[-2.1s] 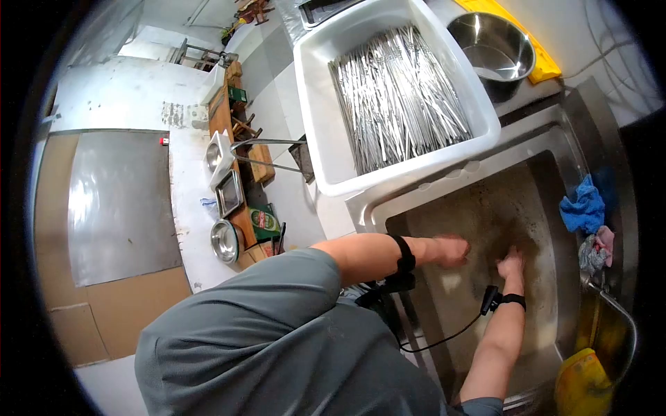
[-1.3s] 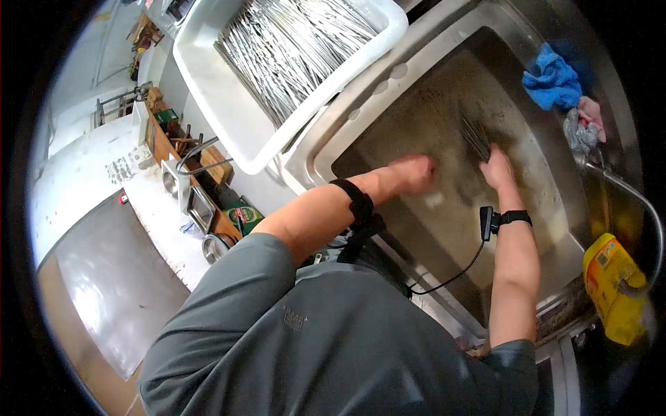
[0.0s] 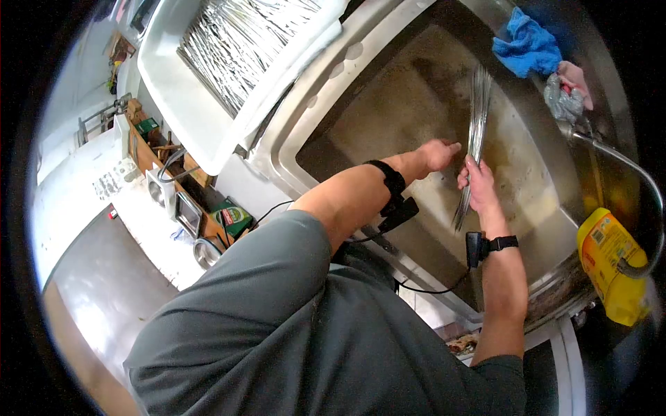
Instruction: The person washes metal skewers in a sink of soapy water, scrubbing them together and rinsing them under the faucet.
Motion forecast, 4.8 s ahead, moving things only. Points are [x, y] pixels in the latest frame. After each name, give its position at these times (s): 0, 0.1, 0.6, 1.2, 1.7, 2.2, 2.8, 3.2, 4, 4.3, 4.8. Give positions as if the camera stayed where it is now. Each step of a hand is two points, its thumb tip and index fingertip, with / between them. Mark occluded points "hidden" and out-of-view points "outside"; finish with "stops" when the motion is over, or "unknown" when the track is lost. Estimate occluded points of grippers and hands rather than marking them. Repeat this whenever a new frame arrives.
bundle of metal skewers: [473, 149] [471, 151] [467, 166] [460, 168] [459, 167] [470, 157] [460, 164] [461, 168] [460, 168] [459, 168] [454, 172]
left hand: [458, 145]/[450, 154] [463, 145]/[461, 154] [475, 155]/[474, 162] [456, 171]/[464, 161] [467, 157]/[462, 161] [473, 169]/[465, 173] [473, 167]/[466, 164] [468, 167]/[470, 161] [469, 164]/[469, 160] [465, 166]/[469, 163] [450, 168]/[454, 160]
right hand: [467, 155]/[467, 161] [466, 158]/[464, 164] [465, 163]/[456, 164] [477, 153]/[468, 149] [477, 149]/[461, 156] [474, 159]/[467, 161] [476, 154]/[473, 152] [482, 154]/[476, 151] [479, 155]/[479, 151] [474, 157]/[474, 155] [469, 155]/[469, 154]

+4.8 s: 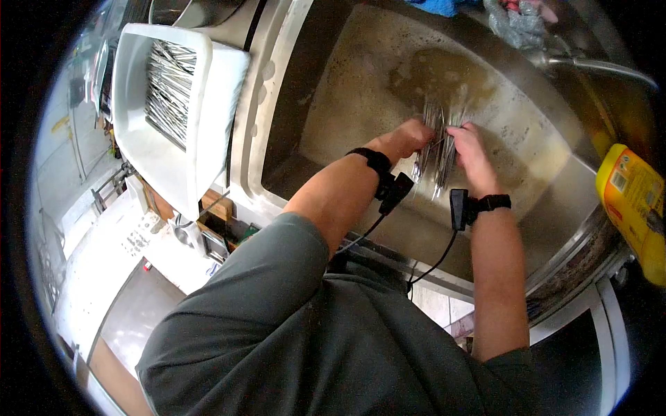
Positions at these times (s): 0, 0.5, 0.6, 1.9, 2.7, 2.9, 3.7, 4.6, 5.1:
bundle of metal skewers: [437, 148] [436, 146] [438, 145] [445, 154] [471, 155] [469, 154] [459, 136] [457, 141] [461, 142]
left hand: [430, 145]/[433, 135] [437, 140]/[438, 134] [445, 136]/[445, 131] [438, 146]/[441, 138] [447, 160]/[461, 156] [453, 157]/[471, 154] [463, 150]/[463, 150] [457, 156]/[456, 153] [464, 155]/[458, 155]
right hand: [448, 124]/[450, 123] [451, 132]/[451, 125] [450, 129]/[450, 122] [455, 137]/[455, 133] [477, 160]/[473, 159] [475, 153]/[474, 155] [509, 180]/[509, 182] [520, 169]/[520, 164] [499, 151]/[497, 154]

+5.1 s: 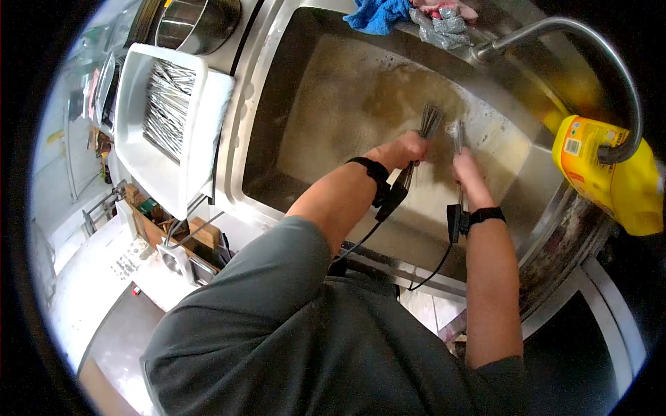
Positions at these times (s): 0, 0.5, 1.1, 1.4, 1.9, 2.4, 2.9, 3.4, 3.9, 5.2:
bundle of metal skewers: [418, 146] [431, 155] [441, 164] [444, 164] [427, 152] [424, 151] [407, 143] [396, 145] [401, 139] [390, 138]
smaller bundle of metal skewers: [460, 161] [479, 149] [482, 169] [489, 184] [485, 200] [491, 160] [475, 182] [487, 179] [478, 175] [472, 170]
left hand: [423, 157]/[417, 157] [423, 170]/[418, 168] [435, 177]/[433, 175] [442, 171]/[437, 171] [424, 162]/[420, 158] [413, 161]/[411, 157] [405, 146]/[402, 142] [398, 150]/[392, 144] [397, 147]/[395, 141] [386, 138]/[381, 135]
right hand: [457, 151]/[457, 155] [478, 153]/[479, 152] [483, 171]/[486, 166] [492, 191]/[495, 186] [490, 212]/[494, 206] [494, 162]/[496, 159] [480, 187]/[483, 178] [487, 177]/[488, 176] [479, 180]/[480, 179] [475, 175]/[477, 169]

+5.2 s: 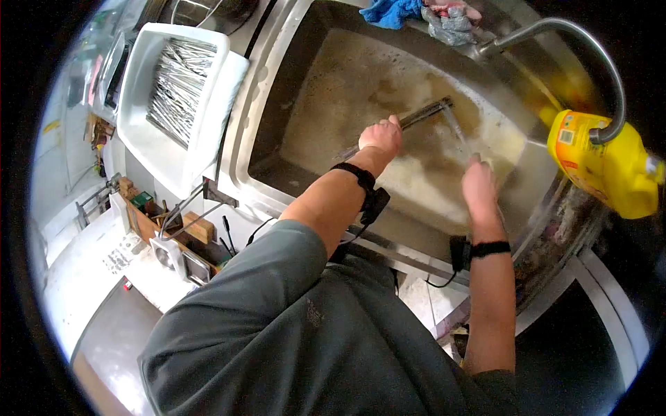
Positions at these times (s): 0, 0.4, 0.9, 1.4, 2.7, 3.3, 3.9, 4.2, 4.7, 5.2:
bundle of metal skewers: [395, 127] [396, 124] [397, 126] [409, 130] [412, 133] [414, 133] [415, 133] [412, 138] [421, 134] [415, 133]
smaller bundle of metal skewers: [472, 159] [466, 161] [470, 161] [475, 167] [470, 152] [462, 152] [475, 140] [460, 152] [475, 138] [479, 140]
left hand: [391, 127]/[387, 125] [391, 128]/[387, 123] [399, 131]/[390, 126] [412, 137]/[406, 138] [416, 137]/[410, 146] [418, 135]/[411, 143] [418, 137]/[410, 147] stops
right hand: [476, 163]/[477, 158] [471, 164]/[471, 161] [473, 162]/[473, 165] [475, 169]/[475, 172] [474, 156]/[474, 152] [464, 154]/[464, 155] [470, 147]/[470, 149] [459, 151]/[459, 154] [475, 143]/[475, 145] [478, 147]/[477, 148]

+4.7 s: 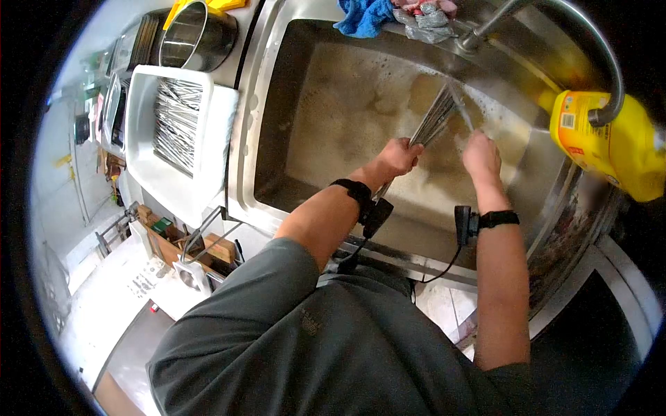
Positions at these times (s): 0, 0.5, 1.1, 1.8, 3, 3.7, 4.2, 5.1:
bundle of metal skewers: [418, 138] [412, 139] [415, 136] [428, 134] [434, 145] [425, 148] stops
smaller bundle of metal skewers: [473, 135] [479, 137] [450, 147] [442, 156] hidden hidden hidden hidden
left hand: [421, 143]/[416, 152] [416, 146]/[411, 154] [422, 141]/[418, 146] [431, 145]/[432, 148] [435, 126]/[428, 126] [423, 122]/[423, 119] [417, 120]/[421, 118] [413, 125]/[415, 120]
right hand: [474, 141]/[475, 143] [478, 144]/[478, 146] [449, 145]/[447, 148] [439, 142]/[436, 143] [420, 160]/[427, 161] [429, 155]/[427, 165] [429, 156]/[427, 166] [426, 161]/[422, 165]

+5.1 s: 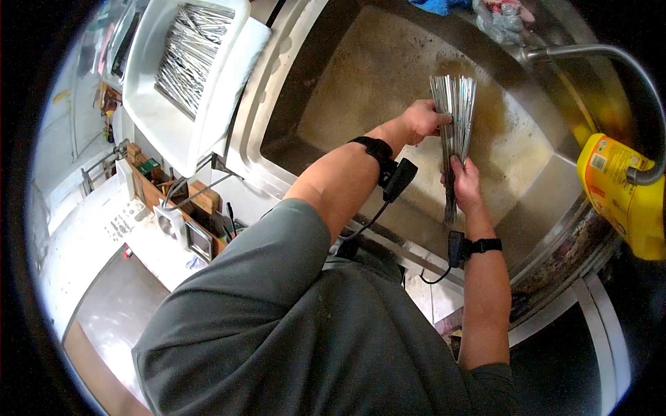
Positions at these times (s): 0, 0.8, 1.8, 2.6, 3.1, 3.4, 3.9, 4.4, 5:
bundle of metal skewers: [454, 144] [447, 128] [451, 142] [458, 148] [460, 152] [464, 153] [461, 137] [458, 132] [450, 145]
smaller bundle of metal skewers: hidden hidden hidden hidden hidden hidden [480, 163] [511, 187] [511, 144]
left hand: [451, 115]/[454, 111] [442, 122]/[434, 118] [454, 143]/[452, 151] [462, 146]/[460, 149] [464, 155]/[460, 151] [464, 158]/[457, 154] [465, 137]/[462, 145] [457, 142]/[456, 146] [444, 149]/[438, 148]
right hand: [453, 155]/[448, 158] [452, 153]/[458, 148] [456, 134]/[453, 131] [469, 136]/[465, 134] [472, 143]/[467, 140] [472, 142]/[470, 140] [483, 150]/[478, 153] [508, 193]/[510, 192] [517, 153]/[518, 148]

